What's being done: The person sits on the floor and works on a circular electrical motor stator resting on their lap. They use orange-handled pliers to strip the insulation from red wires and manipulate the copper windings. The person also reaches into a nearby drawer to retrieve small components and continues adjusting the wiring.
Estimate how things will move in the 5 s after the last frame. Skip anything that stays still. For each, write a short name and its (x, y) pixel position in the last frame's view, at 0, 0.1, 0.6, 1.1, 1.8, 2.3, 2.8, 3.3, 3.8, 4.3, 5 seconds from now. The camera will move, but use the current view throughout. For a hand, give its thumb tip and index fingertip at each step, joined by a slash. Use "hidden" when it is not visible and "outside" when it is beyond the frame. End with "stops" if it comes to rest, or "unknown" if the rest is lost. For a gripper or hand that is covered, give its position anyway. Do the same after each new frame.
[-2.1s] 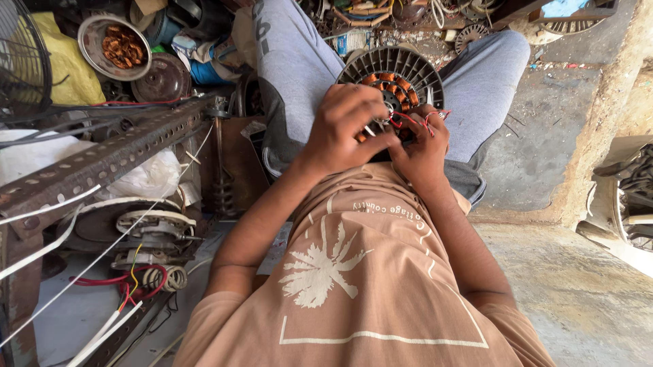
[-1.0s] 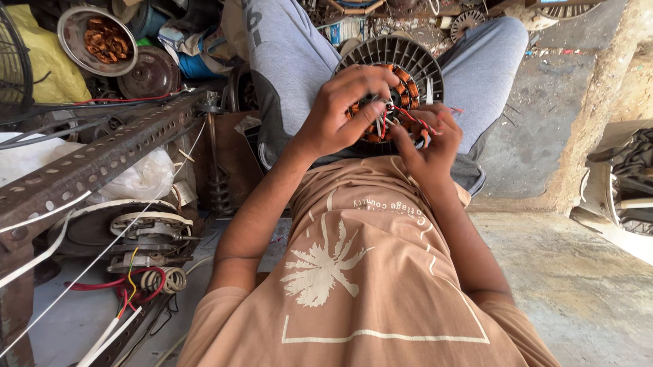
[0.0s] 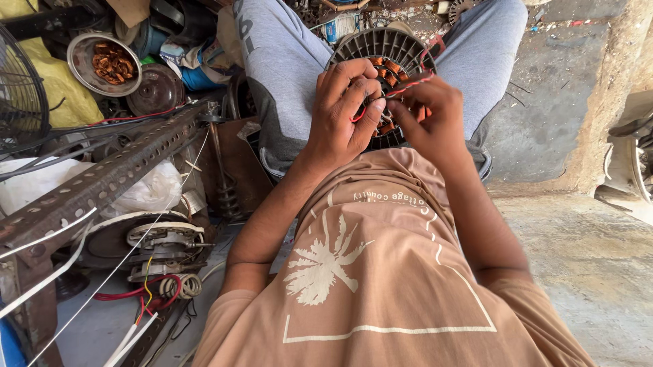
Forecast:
round motor stator with copper coils in black finned housing: (382, 87) (381, 86) (375, 79) (361, 79) (361, 80) (361, 80) (376, 82) (384, 76) (390, 86) (388, 88) (374, 83)
orange-handled scissors: (419, 85) (419, 85) (419, 85) (419, 85) (419, 85) (419, 85) (419, 85) (419, 85) (419, 85) (419, 85) (431, 112)
twisted red and white wire: (426, 73) (418, 90) (418, 101) (414, 105) (412, 104) (414, 103) (414, 83) (415, 64) outside (297, 53) (300, 59)
left hand: (382, 101)/(377, 91) (383, 98)/(378, 88) (368, 120)/(366, 115) (370, 119)/(368, 115) (368, 117)/(369, 114) (371, 116)/(364, 92) (376, 87)/(367, 57) (404, 120)/(410, 112) (352, 99)/(330, 91) (334, 114)/(326, 115) (337, 120)/(329, 125)
right hand: (391, 105)/(395, 96) (390, 113)/(393, 104) (384, 114)/(388, 108) (377, 112)/(385, 104) (376, 121)/(379, 108) (373, 115)/(383, 106) (377, 115)/(383, 110) (379, 118)/(386, 104) (383, 116)/(391, 113) (383, 118)/(392, 115) (419, 130)/(438, 93)

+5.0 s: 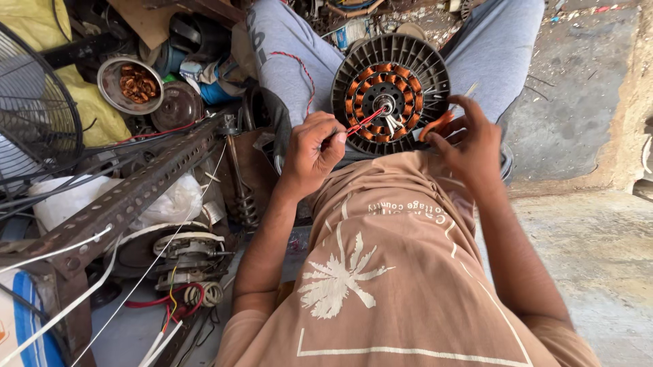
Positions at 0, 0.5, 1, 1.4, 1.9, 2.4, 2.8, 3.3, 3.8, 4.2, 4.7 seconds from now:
orange-handled scissors: (443, 118) (442, 113) (448, 116) (399, 183) (365, 161) (366, 161) (371, 163) (426, 112) (416, 118) (426, 101) (426, 101)
twisted red and white wire: (309, 79) (313, 77) (314, 75) (303, 75) (304, 77) (307, 75) (310, 75) (279, 103) outside outside hidden
left hand: (347, 134)/(340, 139) (346, 130)/(342, 136) (347, 132)/(344, 137) (348, 137)/(344, 140) (348, 138)/(343, 147) (351, 143)/(351, 152) (342, 146)/(343, 155) (190, 84)/(216, 92) outside outside outside
right hand: (431, 137)/(449, 99) (432, 125)/(480, 83) (438, 134)/(474, 84) (407, 203)/(398, 160) (369, 190)/(361, 158) (371, 191)/(363, 159) (381, 190)/(368, 164) (421, 129)/(428, 112) (415, 125)/(423, 117) outside outside

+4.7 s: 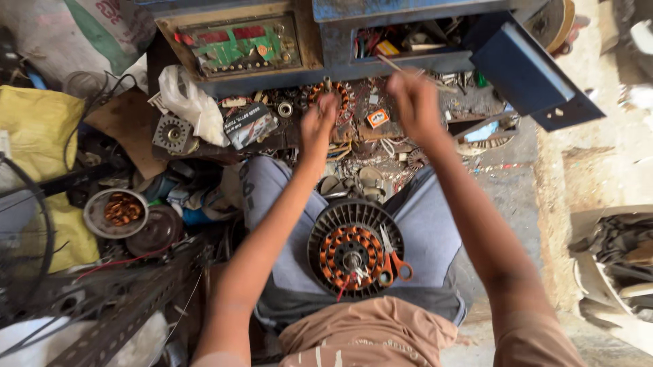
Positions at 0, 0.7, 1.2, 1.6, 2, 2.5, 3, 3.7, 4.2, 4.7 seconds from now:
left hand: (333, 107)/(332, 96) (316, 185)/(320, 183) (316, 183)/(321, 182) (315, 181)/(317, 184) (301, 224)/(296, 218) (358, 272)/(350, 254) (359, 260)/(357, 257) (361, 261)/(356, 257) (360, 261)/(357, 257) (347, 266)/(340, 239)
right hand: (394, 85)/(397, 98) (421, 23)/(429, 8) (400, 46)/(402, 45) unknown

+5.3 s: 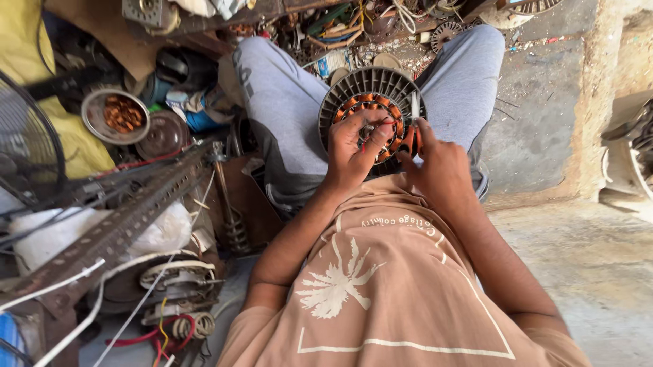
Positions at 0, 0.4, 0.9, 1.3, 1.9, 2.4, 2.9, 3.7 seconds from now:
orange-handled scissors: (414, 129) (448, 139) (408, 151) (410, 151) (410, 148) (413, 147) (447, 137) (416, 166)
left hand: (388, 128)/(389, 118) (384, 128)/(388, 122) (394, 131)/(399, 131) (398, 131)/(399, 131) (397, 131)/(402, 132) (396, 134)/(401, 129) (396, 133)/(397, 139) (400, 133)/(400, 127)
right hand: (403, 155)/(421, 118) (436, 155)/(443, 135) (408, 175)/(410, 145) (416, 176)/(412, 144) (415, 175)/(413, 142) (414, 165)/(413, 137) (451, 140)/(453, 130) (418, 191)/(425, 161)

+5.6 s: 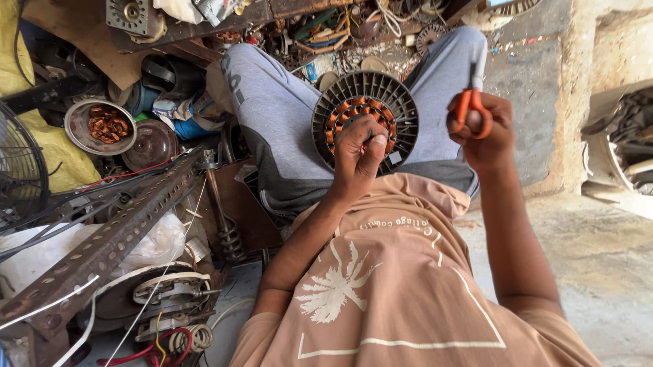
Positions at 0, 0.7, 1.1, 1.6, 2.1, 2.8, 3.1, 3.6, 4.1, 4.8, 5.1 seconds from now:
orange-handled scissors: (472, 95) (414, 180) (408, 166) (408, 158) (411, 155) (409, 131) (404, 131) stops
left hand: (385, 136)/(383, 144) (378, 143)/(370, 136) (386, 142)/(385, 138) (391, 137)/(386, 134) (391, 137)/(385, 138) (381, 134)/(381, 132) (385, 134)/(382, 131) (378, 135)/(378, 132) (382, 140)/(382, 131) (362, 133)/(361, 126) (370, 132)/(369, 125)
right hand: (471, 119)/(456, 111) (419, 201)/(422, 174) (411, 189)/(415, 162) (410, 184)/(411, 154) (420, 175)/(418, 156) (409, 145)/(418, 133) (404, 128)/(403, 112) (473, 47)/(471, 57) (413, 135)/(415, 118) (397, 142)/(397, 130) (378, 154)/(383, 145)

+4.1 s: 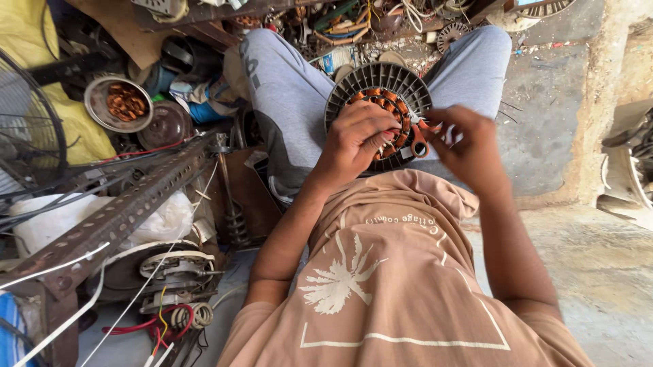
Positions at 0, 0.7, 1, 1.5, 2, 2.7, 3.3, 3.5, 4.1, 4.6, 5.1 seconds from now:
left hand: (393, 133)/(394, 125) (375, 125)/(374, 118) (382, 125)/(382, 118) (382, 126)/(380, 118) (325, 105)/(322, 93) (321, 84)/(326, 75) (323, 87)/(330, 84) stops
right hand: (425, 132)/(428, 115) (408, 137)/(409, 126) (387, 149)/(394, 140) (381, 148)/(388, 145) (399, 114)/(407, 110) outside outside outside outside outside (490, 34)/(488, 32)

